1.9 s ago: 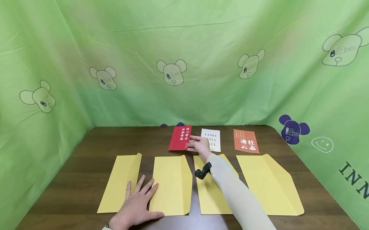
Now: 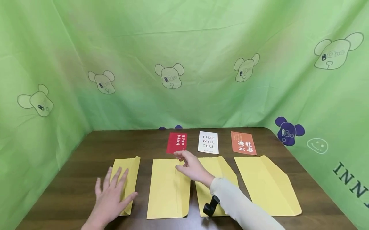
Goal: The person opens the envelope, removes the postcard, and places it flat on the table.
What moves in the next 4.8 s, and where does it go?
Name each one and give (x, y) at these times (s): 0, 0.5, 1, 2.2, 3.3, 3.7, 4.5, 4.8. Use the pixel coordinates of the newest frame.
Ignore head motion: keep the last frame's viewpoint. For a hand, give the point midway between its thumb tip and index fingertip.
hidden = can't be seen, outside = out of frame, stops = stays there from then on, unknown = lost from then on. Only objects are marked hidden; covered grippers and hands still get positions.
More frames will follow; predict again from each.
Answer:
left hand: (142, 181) (108, 184) (118, 193) (120, 194) stops
right hand: (184, 160) (173, 181) (153, 200) (146, 209) (149, 204) (145, 202) (146, 200) (149, 201)

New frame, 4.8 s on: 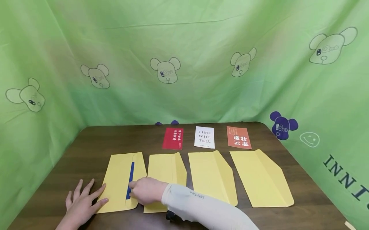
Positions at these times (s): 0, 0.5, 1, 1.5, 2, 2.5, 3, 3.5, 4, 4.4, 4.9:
blue postcard: (130, 180) (131, 180) (132, 181) (132, 181) (131, 182) (130, 182) (129, 182) (131, 181) (135, 180) (142, 178) (150, 162)
right hand: (146, 196) (144, 197) (146, 197) (142, 190) (145, 176) (142, 186) (141, 185) (144, 183) (154, 177) (165, 174) (175, 160)

